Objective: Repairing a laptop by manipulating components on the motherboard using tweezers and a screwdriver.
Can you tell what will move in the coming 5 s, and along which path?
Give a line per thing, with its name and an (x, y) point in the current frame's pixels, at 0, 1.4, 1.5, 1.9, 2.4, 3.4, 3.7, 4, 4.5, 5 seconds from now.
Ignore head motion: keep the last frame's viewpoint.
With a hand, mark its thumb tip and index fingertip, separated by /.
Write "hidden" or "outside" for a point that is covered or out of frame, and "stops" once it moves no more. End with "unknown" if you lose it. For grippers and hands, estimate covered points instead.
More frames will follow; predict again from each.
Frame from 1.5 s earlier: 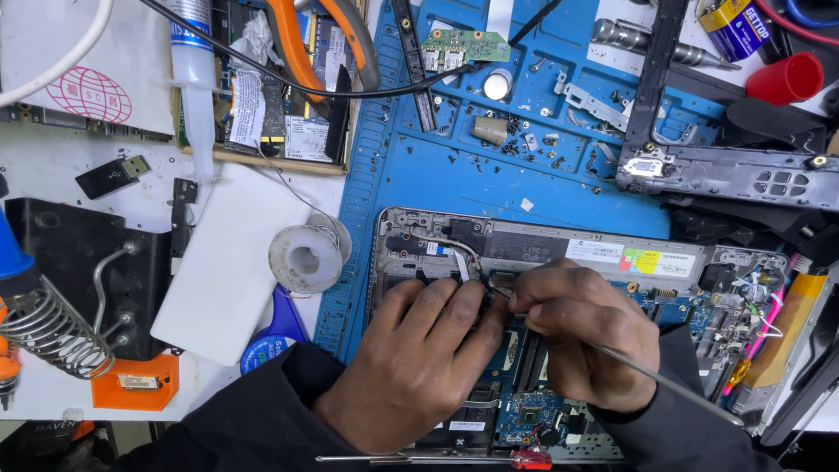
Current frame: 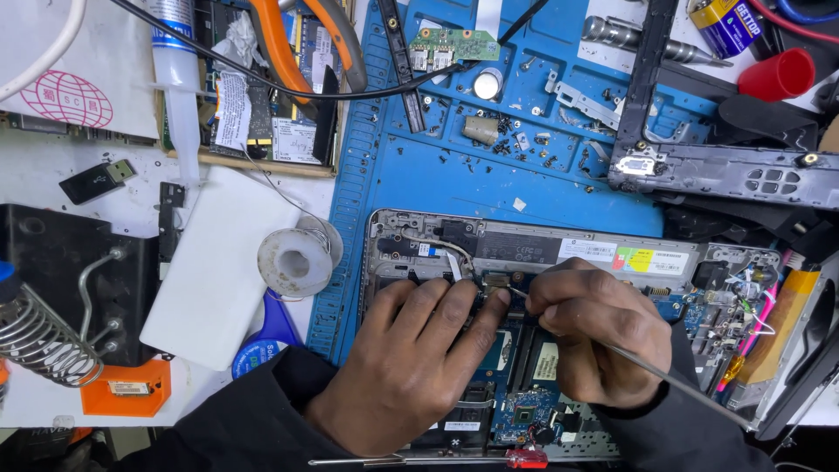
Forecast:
metal tweezers: (632, 359) (615, 369) (616, 370) (656, 335) (647, 351) (625, 347) (619, 350) (614, 365) (674, 302) outside
right hand: (563, 331)/(554, 317) (541, 341)/(531, 322) (540, 343)/(532, 322) (570, 318)/(568, 310) (567, 323)/(567, 315) (544, 323)/(545, 314) (538, 327)/(538, 317) (544, 328)/(532, 319) (593, 315)/(601, 294) outside

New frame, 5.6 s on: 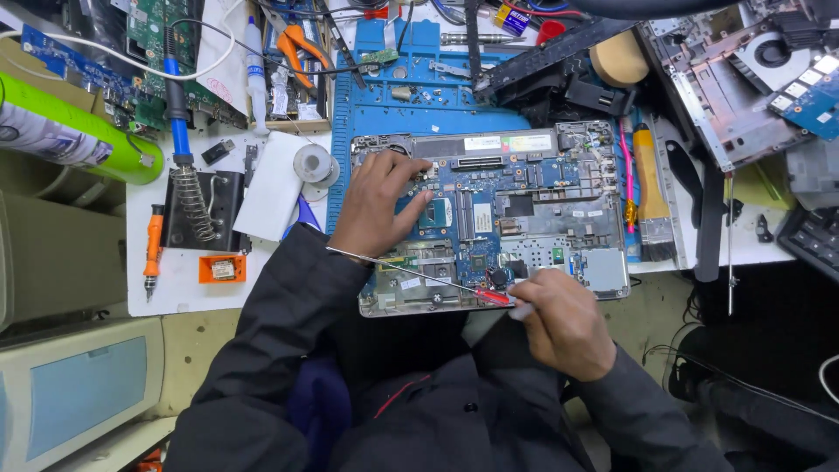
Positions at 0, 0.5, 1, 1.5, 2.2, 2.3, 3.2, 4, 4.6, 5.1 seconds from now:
metal tweezers: (520, 308) (478, 296) (477, 389) (462, 357) (457, 348) (459, 349) (494, 351) (492, 345) stops
long red-handled screwdriver: (422, 275) (424, 270) (431, 359) (412, 336) (403, 339) (403, 339) (443, 329) (441, 317) stops
left hand: (429, 193)/(428, 167) (427, 189)/(429, 166) (446, 386)/(460, 361) (415, 333)/(435, 341) (399, 325)/(425, 335) (401, 324)/(427, 335) (353, 215)/(393, 205) (383, 164)/(400, 142) (380, 161)/(392, 133) (392, 168)/(400, 148)
right hand: (514, 308)/(508, 291) (471, 293)/(474, 289) (478, 388)/(474, 387) (459, 371)/(467, 363) (452, 361)/(463, 347) (453, 362)/(466, 347) (478, 354)/(483, 354) (477, 345)/(481, 349) stops

